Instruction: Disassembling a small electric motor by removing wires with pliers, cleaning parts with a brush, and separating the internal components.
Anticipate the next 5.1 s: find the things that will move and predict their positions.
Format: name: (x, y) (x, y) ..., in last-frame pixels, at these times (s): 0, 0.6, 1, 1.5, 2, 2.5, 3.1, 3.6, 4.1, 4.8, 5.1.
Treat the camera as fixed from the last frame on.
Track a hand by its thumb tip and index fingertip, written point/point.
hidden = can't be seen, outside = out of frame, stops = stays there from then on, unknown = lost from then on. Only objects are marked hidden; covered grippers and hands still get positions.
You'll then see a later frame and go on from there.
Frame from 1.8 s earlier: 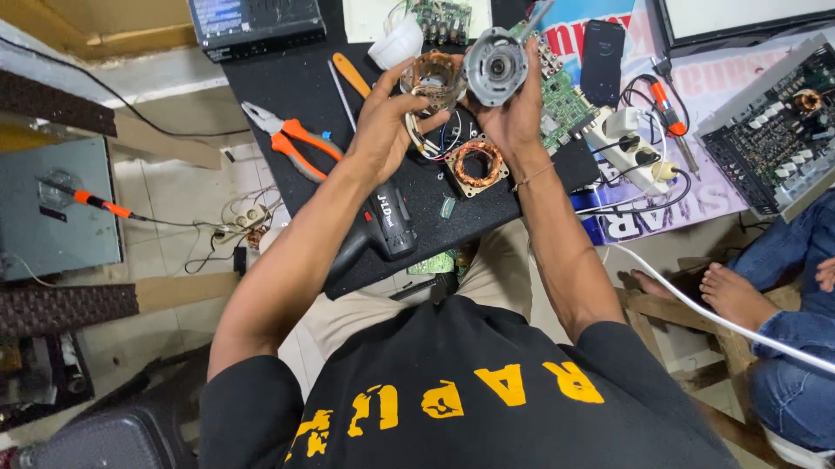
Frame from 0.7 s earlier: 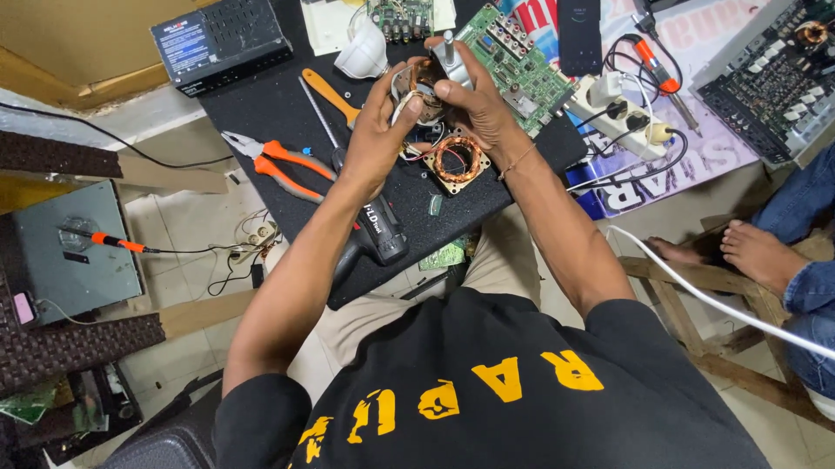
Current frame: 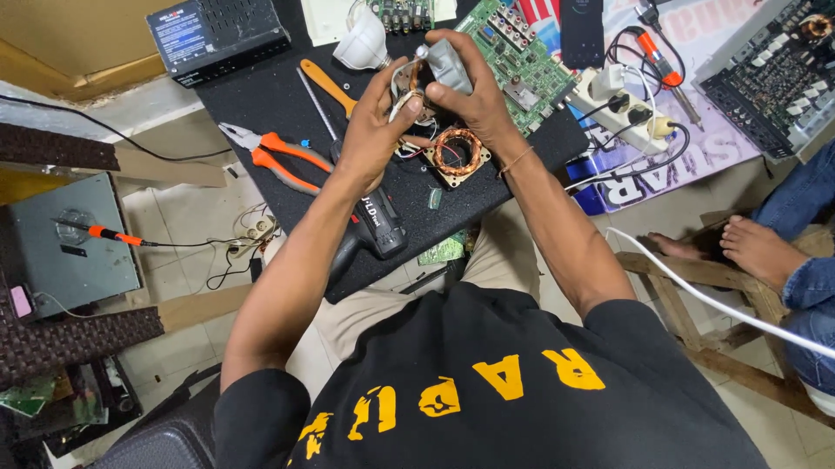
grey motor end cover with shaft: (447, 68) (436, 75) (436, 77) (435, 81) (459, 61) (453, 74) (462, 65) (466, 53) (441, 79) (420, 81) (416, 82)
motor stator housing with wires: (414, 89) (407, 92) (406, 95) (405, 100) (431, 87) (432, 106) (442, 96) (435, 81) (418, 104) (399, 108) (398, 110)
left hand: (423, 101)/(407, 58) (413, 95)/(400, 72) (413, 96)/(401, 71) (414, 99)/(402, 67) (430, 103)/(407, 60) (399, 77)/(396, 67) (430, 92)/(427, 86) (445, 92)/(416, 56) (405, 77)/(413, 43) (381, 70)/(402, 58) (387, 70)/(401, 56)
right hand: (429, 90)/(430, 36) (415, 111)/(416, 38) (417, 113)/(417, 42) (418, 115)/(415, 44) (448, 91)/(438, 33) (450, 108)/(423, 57) (458, 95)/(437, 41) (456, 88)/(441, 26) (426, 120)/(422, 40) (411, 121)/(405, 45) (407, 120)/(400, 44)

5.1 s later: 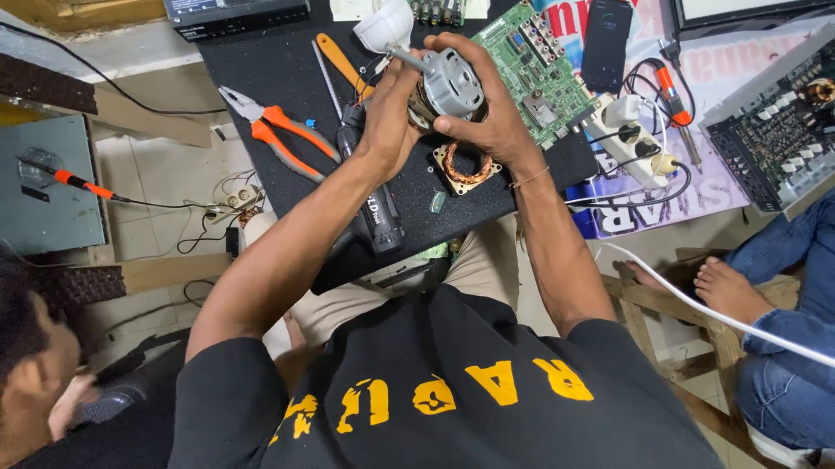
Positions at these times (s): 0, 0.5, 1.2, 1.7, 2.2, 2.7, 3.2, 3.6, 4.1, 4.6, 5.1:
grey motor end cover with shaft: (451, 83) (456, 85) (457, 88) (460, 80) (466, 72) (452, 94) (446, 97) (446, 97) (445, 101) (434, 94) (441, 100)
motor stator housing with wires: (420, 106) (425, 109) (422, 109) (427, 104) (430, 102) (419, 112) (412, 115) stops
left hand: (417, 62)/(433, 49) (416, 67)/(404, 56) (426, 68)/(440, 59) (428, 65)/(436, 54) (421, 63)/(430, 54) (422, 71)/(410, 77) (420, 61)/(414, 78) (414, 57)/(418, 70) (409, 58)/(422, 65) (397, 58)/(415, 59) (404, 58)/(418, 54)
right hand: (435, 121)/(441, 40) (436, 122)/(449, 38) (439, 122)/(444, 41) (447, 113)/(457, 31) (464, 102)/(460, 35) (443, 130)/(441, 51) (433, 137)/(437, 43) (432, 139)/(431, 47) (428, 142)/(427, 52) (457, 98)/(436, 43) (453, 106)/(427, 65)

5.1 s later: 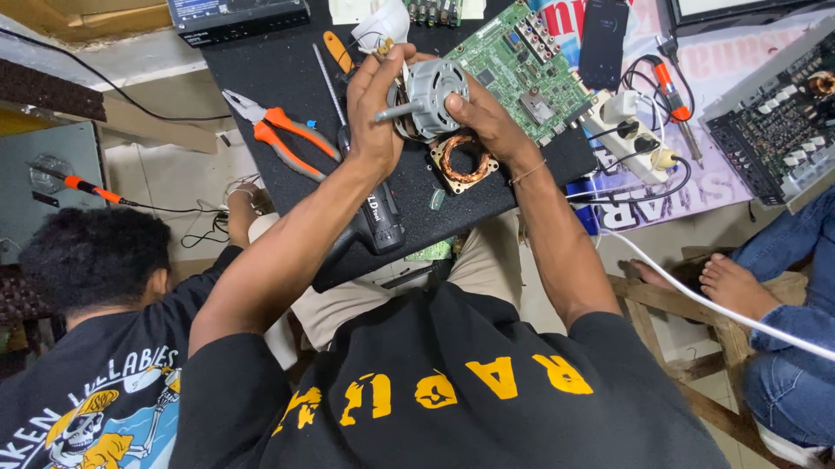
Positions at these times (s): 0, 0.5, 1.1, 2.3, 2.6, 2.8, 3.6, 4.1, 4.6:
grey motor end cover with shaft: (436, 96) (443, 92) (454, 81) (466, 83) (466, 83) (467, 84) stops
motor stator housing with wires: (407, 111) (414, 107) (430, 95) (446, 73) (446, 73) (446, 74) (453, 71) stops
left hand: (399, 55)/(413, 52) (398, 56)/(428, 52) (418, 74)/(423, 62) (432, 90)/(431, 61) (433, 91)/(431, 60) (432, 92)/(430, 59) (435, 98)/(432, 59) (441, 95)/(433, 65) (443, 92)/(432, 68)
right hand: (447, 101)/(423, 63) (452, 99)/(431, 63) (457, 93)/(455, 45) (473, 77)/(461, 37) (476, 75)/(460, 38) (476, 75)/(460, 39) (489, 68)/(461, 37) stops

